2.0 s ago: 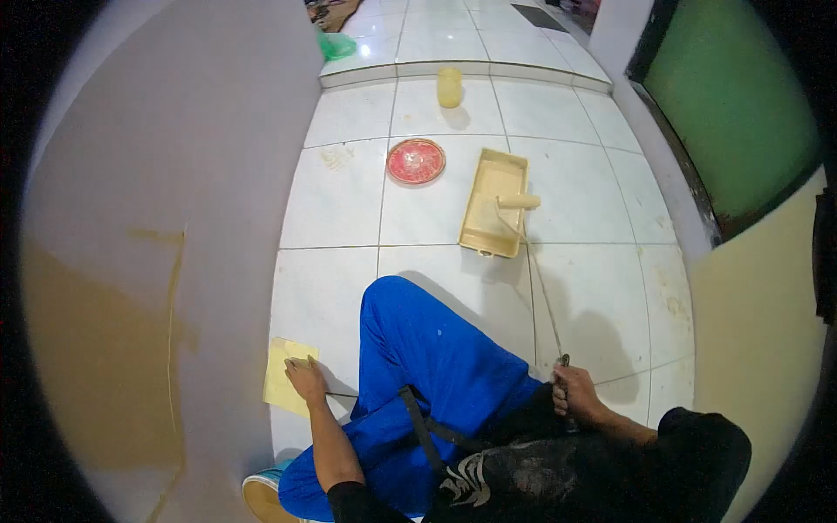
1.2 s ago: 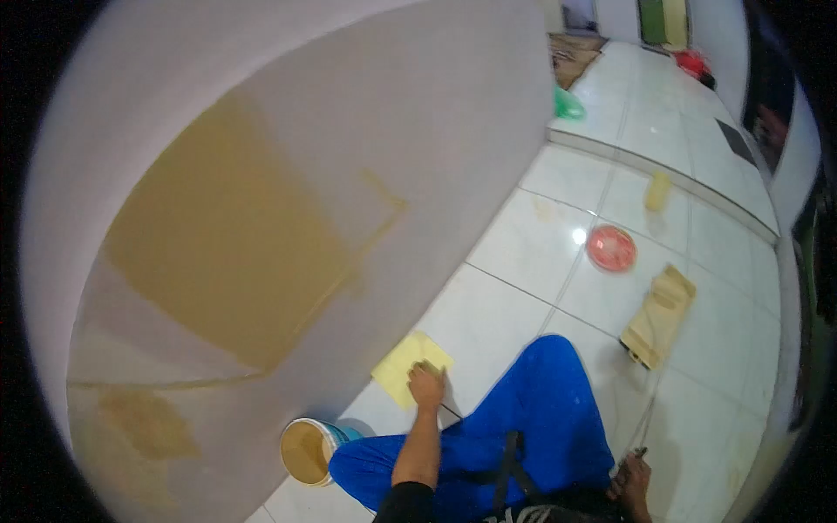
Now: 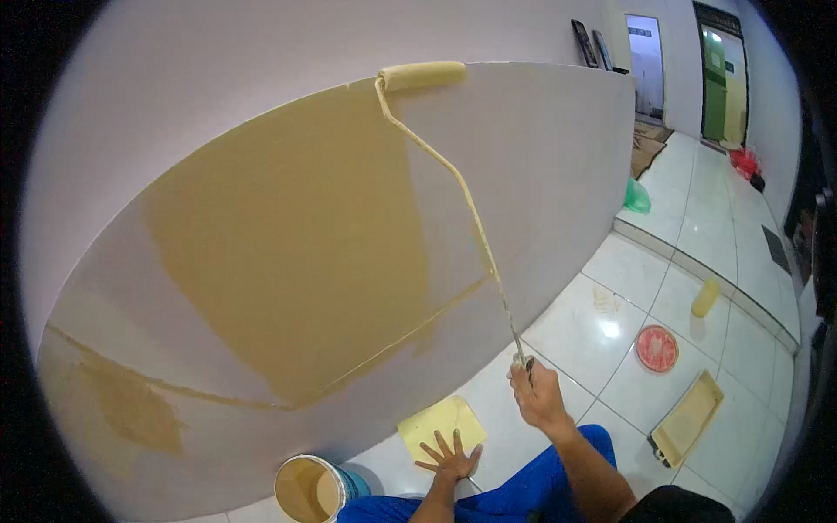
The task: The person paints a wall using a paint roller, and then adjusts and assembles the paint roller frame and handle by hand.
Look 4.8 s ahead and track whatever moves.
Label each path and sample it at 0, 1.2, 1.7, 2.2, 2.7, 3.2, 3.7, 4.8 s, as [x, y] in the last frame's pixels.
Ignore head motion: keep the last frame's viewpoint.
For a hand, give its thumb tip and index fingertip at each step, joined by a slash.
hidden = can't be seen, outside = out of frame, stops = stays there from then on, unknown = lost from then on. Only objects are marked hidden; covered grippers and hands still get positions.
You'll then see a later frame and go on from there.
long-handled paint roller: [466, 194] [474, 229] [466, 275] [456, 251] [465, 229] [484, 258] [491, 318] [497, 344]
right hand: [516, 369]/[519, 380] [531, 374]/[538, 385] [524, 407]/[528, 414] [508, 395]/[515, 406] [514, 380]/[520, 391] [535, 401]/[540, 410] [549, 439]/[557, 448] [556, 451]/[563, 461]

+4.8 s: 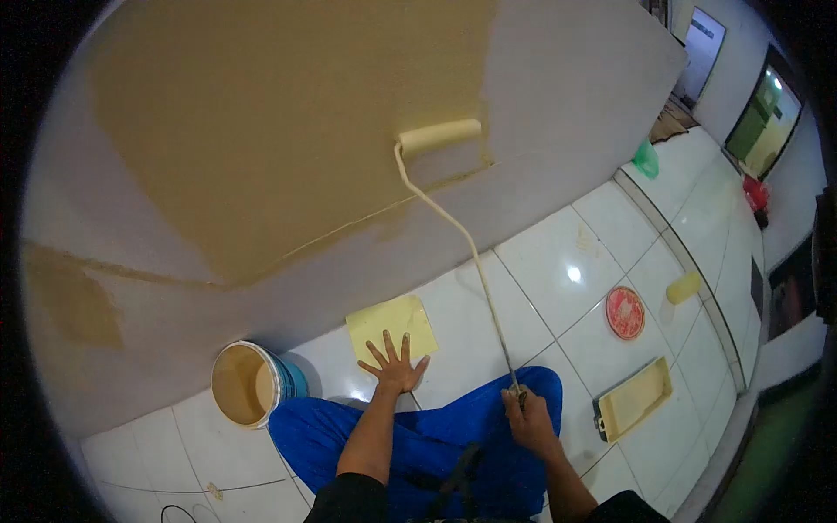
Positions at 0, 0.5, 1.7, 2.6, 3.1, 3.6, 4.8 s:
long-handled paint roller: [473, 248] [493, 224] [476, 264] [465, 296] [476, 303] [478, 312] [474, 312]
right hand: [510, 391]/[514, 404] [527, 384]/[532, 395] [521, 398]/[527, 409] [525, 412]/[534, 422] [542, 424]/[545, 410] [541, 415]/[532, 407] [539, 411]/[532, 401]

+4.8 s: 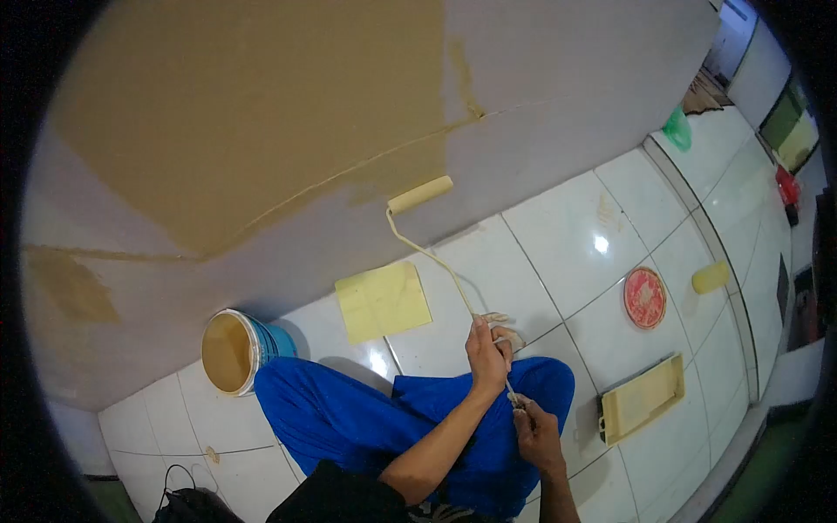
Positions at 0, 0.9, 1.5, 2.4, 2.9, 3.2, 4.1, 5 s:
long-handled paint roller: [459, 288] [464, 280] [471, 275] [464, 303] [467, 296] [465, 302] [475, 301] [472, 306]
right hand: [523, 410]/[518, 397] [532, 408]/[525, 397] [536, 409]/[530, 398] [521, 412]/[518, 400] [526, 409]/[523, 397] [526, 407]/[524, 397] [539, 403]/[535, 393] [525, 393]/[526, 385]

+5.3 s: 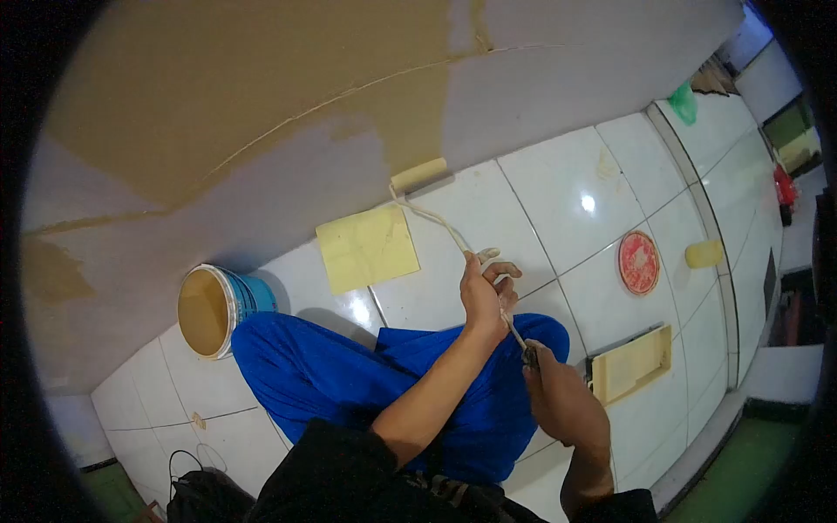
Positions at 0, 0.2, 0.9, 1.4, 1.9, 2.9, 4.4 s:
long-handled paint roller: [467, 250] [461, 253] [476, 244] [461, 258] [461, 260] [452, 277] [432, 255]
left hand: [470, 254]/[497, 253] [464, 253]/[489, 252] [489, 249]/[523, 249] [459, 251]/[484, 249] [455, 237]/[475, 232] [453, 229]/[477, 239] [440, 214]/[458, 234]
right hand: [530, 370]/[535, 349] [523, 354]/[526, 340] [553, 403]/[557, 379] [516, 367]/[522, 333] [531, 386]/[534, 368] [527, 394]/[519, 399] [562, 344]/[579, 335]

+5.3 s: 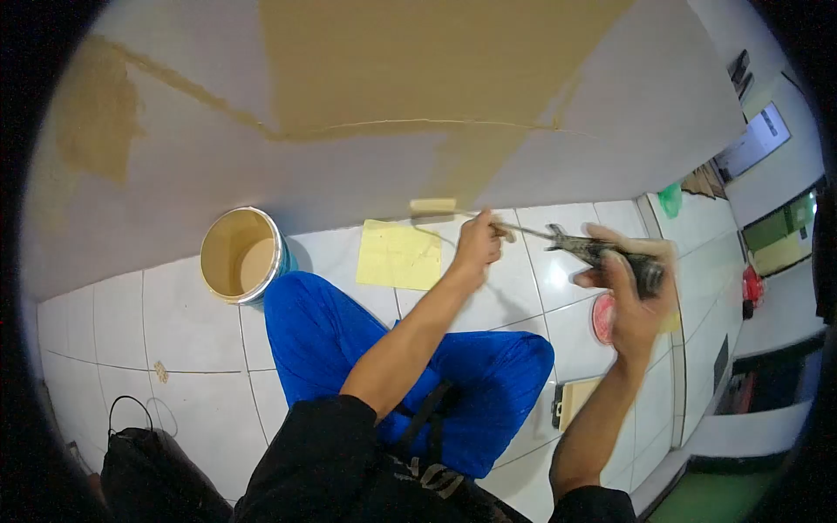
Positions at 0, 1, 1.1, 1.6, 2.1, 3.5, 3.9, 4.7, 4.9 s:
long-handled paint roller: [510, 228] [547, 207] [542, 207] [581, 186] [518, 198] [500, 185] [582, 143] [547, 198] [490, 205]
left hand: [493, 206]/[503, 227] [528, 172]/[556, 205] [521, 176]/[547, 210] [560, 156]/[581, 189] [491, 185]/[519, 211] [483, 175]/[502, 188] [553, 120]/[584, 145] [496, 181]/[508, 200] [459, 201]/[469, 206]
right hand: [621, 255]/[635, 244] [742, 378]/[774, 329] [734, 336]/[741, 293] [782, 310]/[790, 269] [642, 191]/[645, 185] [627, 152]/[628, 146] unknown

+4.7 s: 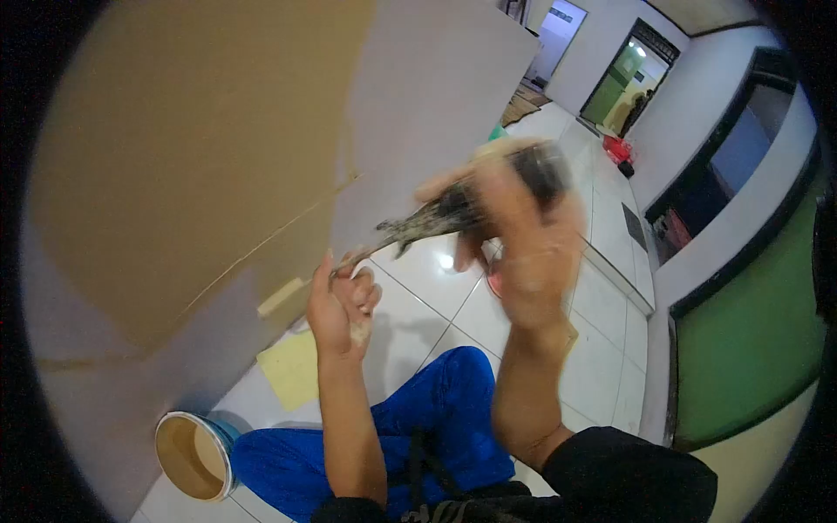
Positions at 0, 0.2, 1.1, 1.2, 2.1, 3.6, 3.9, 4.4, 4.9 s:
long-handled paint roller: [366, 254] [331, 279] [359, 288] [361, 296] [340, 327] [439, 259] [372, 299] [446, 258] [433, 333]
left hand: [324, 253]/[345, 262] [311, 283]/[321, 281] [336, 262]/[368, 258] [335, 269]/[368, 265] [330, 300]/[346, 293] [393, 233]/[438, 228] [353, 274]/[370, 270] [408, 223]/[439, 215] [371, 304]/[384, 297]
right hand: [482, 169]/[477, 162] [361, 230]/[369, 224] [579, 234]/[527, 187] [544, 252]/[508, 212] [377, 327]/[386, 304] [718, 269]/[717, 208] [487, 257]/[477, 241] [710, 262]/[718, 197] [566, 351]/[563, 327]

